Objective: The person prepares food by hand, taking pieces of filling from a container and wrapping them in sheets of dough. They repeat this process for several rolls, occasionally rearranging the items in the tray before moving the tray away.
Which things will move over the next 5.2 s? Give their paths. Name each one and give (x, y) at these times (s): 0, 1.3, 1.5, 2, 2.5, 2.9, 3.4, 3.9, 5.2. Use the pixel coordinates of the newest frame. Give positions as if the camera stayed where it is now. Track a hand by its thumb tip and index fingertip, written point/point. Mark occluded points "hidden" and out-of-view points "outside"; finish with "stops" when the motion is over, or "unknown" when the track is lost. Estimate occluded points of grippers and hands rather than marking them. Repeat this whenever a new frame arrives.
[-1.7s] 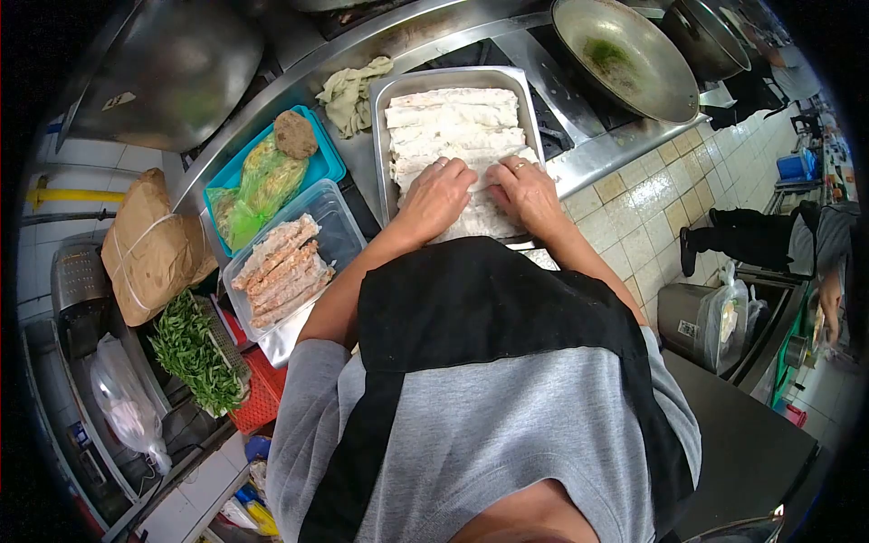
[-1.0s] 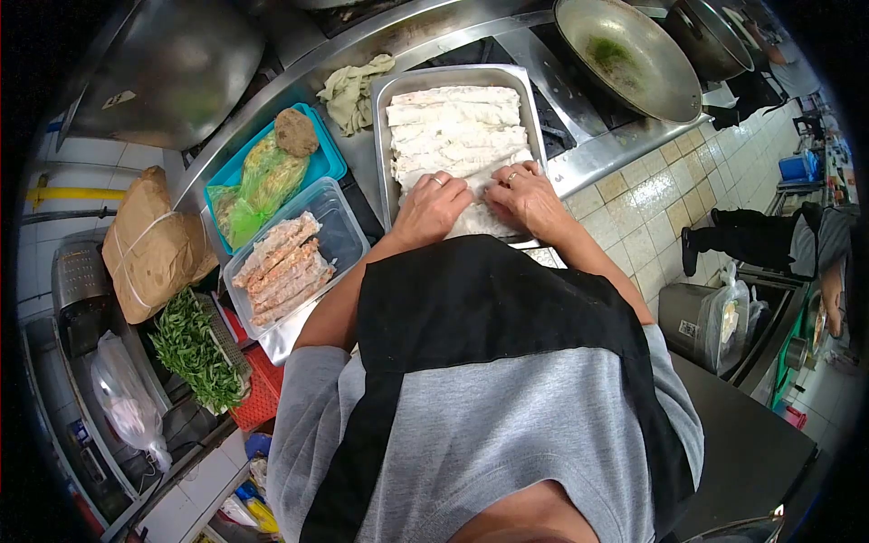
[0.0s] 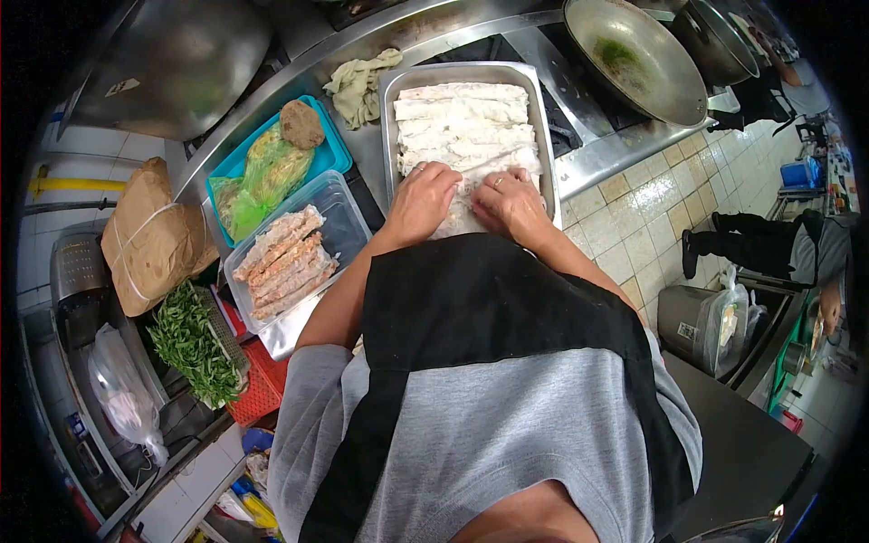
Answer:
dough-wrapped spring roll: (468, 179) (483, 169) (485, 172) (471, 175) (465, 180) (461, 184) (469, 191) (550, 124) (463, 140)
left hand: (453, 189)/(458, 178) (460, 191)/(466, 179) (449, 193)/(456, 186) (433, 204)/(441, 195) (438, 185)/(439, 165) (441, 196)/(441, 176) (427, 202)/(431, 189) (424, 199)/(430, 191) (467, 139)/(467, 120)
right hand: (481, 206)/(481, 199) (508, 191)/(507, 183) (520, 193)/(516, 188) (501, 201)/(495, 184) (493, 196)/(490, 174) (485, 200)/(481, 181) (497, 196)/(498, 184) (542, 127)/(543, 114) (467, 129)/(474, 114)

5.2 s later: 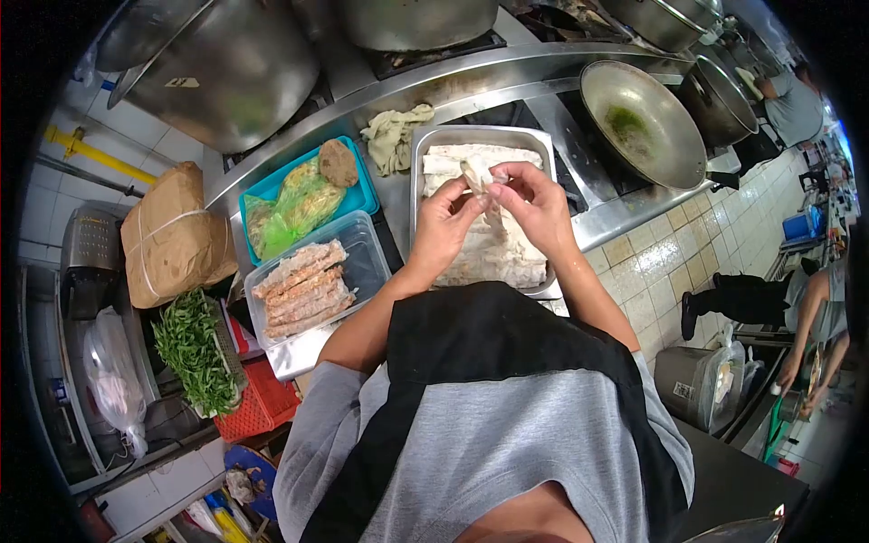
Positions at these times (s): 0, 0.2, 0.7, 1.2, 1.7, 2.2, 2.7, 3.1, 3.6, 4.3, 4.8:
dough-wrapped spring roll: (483, 198) (486, 201) (478, 205) (471, 206) (443, 166) (503, 218) (483, 206) (481, 205) (472, 192) (474, 200) (485, 212)
left hand: (487, 198)/(488, 181) (486, 201)/(490, 177) (472, 192)/(485, 172) (456, 189)/(477, 169) (409, 141)/(437, 109) (445, 230)/(484, 218) (495, 208)/(494, 174) (490, 201)/(496, 172) (466, 184)/(493, 165) (468, 184)/(506, 170) (489, 199)/(513, 171)
right hand: (488, 189)/(495, 176) (494, 178)/(498, 177) (521, 149)/(520, 145) (499, 166)/(501, 157) (473, 229)/(467, 210) (542, 190)/(540, 163) (513, 182)/(517, 155) (525, 161)/(515, 150) (529, 152)/(529, 139) (537, 148)/(539, 129) (530, 167)/(529, 157)

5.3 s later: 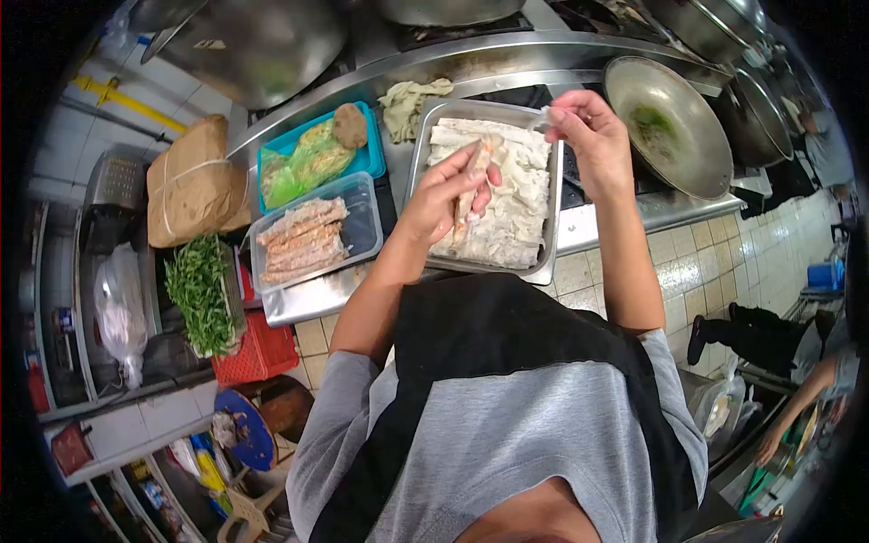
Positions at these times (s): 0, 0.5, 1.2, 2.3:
dough-wrapped spring roll: (470, 190) (462, 204) (363, 200) (289, 202)
left hand: (480, 171)/(498, 146) (459, 172)/(480, 149) (339, 168)/(371, 142) (247, 184)/(274, 136)
right hand: (551, 111)/(551, 109) (480, 147)/(479, 130) (367, 198)/(372, 187) (445, 175)/(440, 164)

